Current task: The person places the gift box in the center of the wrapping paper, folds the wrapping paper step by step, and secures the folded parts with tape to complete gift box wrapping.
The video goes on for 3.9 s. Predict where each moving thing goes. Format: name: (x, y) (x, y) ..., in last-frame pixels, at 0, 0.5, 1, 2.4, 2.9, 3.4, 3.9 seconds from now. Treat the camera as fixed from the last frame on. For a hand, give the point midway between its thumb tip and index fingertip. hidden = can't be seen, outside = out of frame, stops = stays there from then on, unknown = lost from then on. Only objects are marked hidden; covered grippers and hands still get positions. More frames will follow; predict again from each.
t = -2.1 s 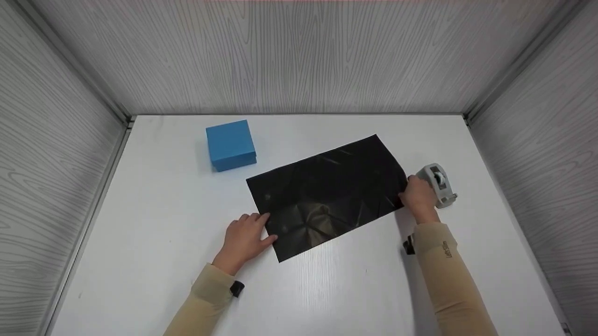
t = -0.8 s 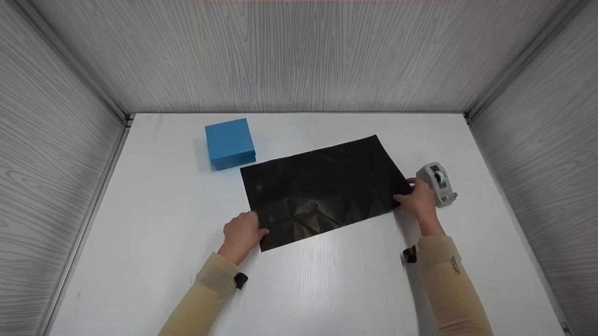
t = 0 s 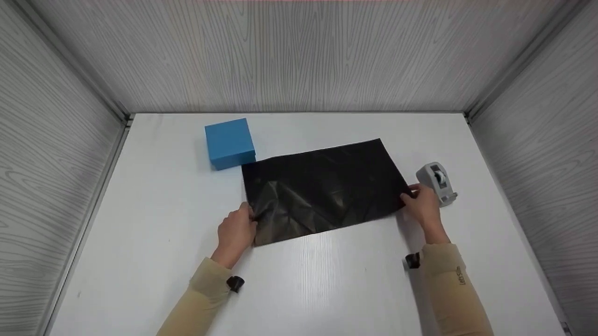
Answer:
black wrapping paper sheet: (323, 191) (317, 203) (314, 209) stops
left hand: (250, 215) (232, 223) (230, 227) (246, 216) (245, 214) (220, 182) (206, 156)
right hand: (402, 187) (397, 221) (395, 229) (370, 212) (369, 208) (354, 192) (333, 177)

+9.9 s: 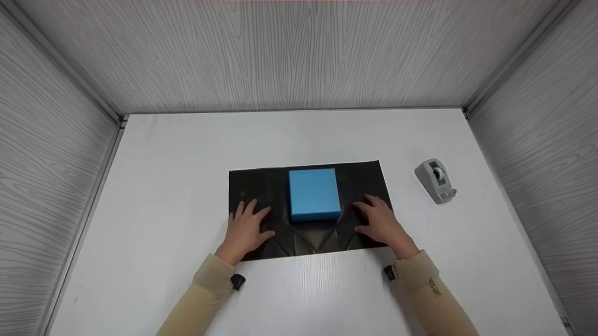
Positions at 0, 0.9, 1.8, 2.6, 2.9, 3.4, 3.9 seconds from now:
left hand: (268, 214) (263, 204) (284, 193) (285, 200) (285, 201) (285, 201) (276, 201)
right hand: (351, 210) (345, 198) (329, 188) (330, 193) (330, 194) (330, 195) (347, 193)

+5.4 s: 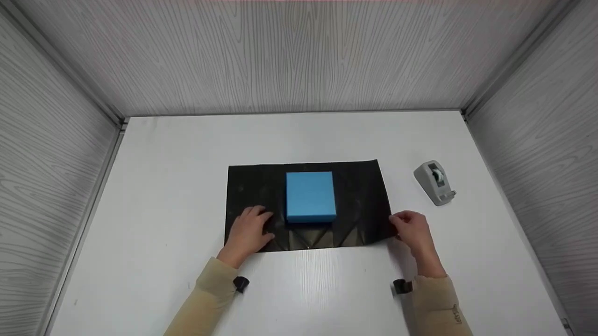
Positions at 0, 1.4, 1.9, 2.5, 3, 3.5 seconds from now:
black wrapping paper sheet: (310, 233) (303, 234) (301, 234) (299, 234) (299, 234) (313, 211)
blue gift box: (311, 197) (303, 197) (298, 197) stops
left hand: (269, 219) (285, 194) (287, 194) (292, 188) (301, 184) (297, 188)
right hand: (386, 212) (322, 207) (310, 208) (308, 209) (307, 210) (319, 197)

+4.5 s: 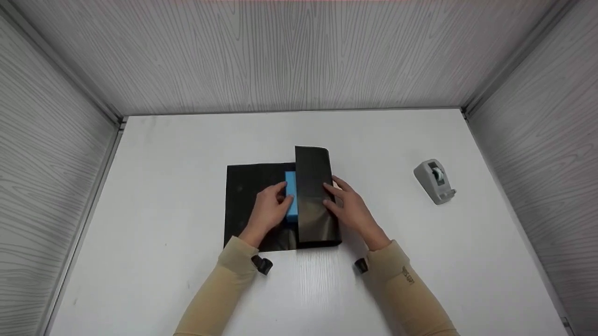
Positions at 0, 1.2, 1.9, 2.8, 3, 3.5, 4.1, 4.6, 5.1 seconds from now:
left hand: (286, 184) (289, 183) (290, 181) (290, 179) (290, 179) (290, 179) (290, 179) (281, 185) (230, 200)

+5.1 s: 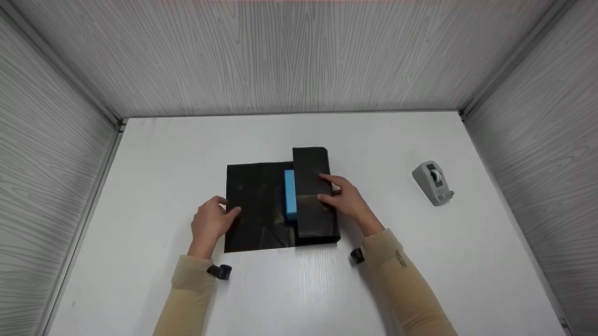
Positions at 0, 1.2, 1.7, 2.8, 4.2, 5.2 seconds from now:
left hand: (229, 201) (233, 210) (223, 202) (229, 195) (272, 180) (306, 186)

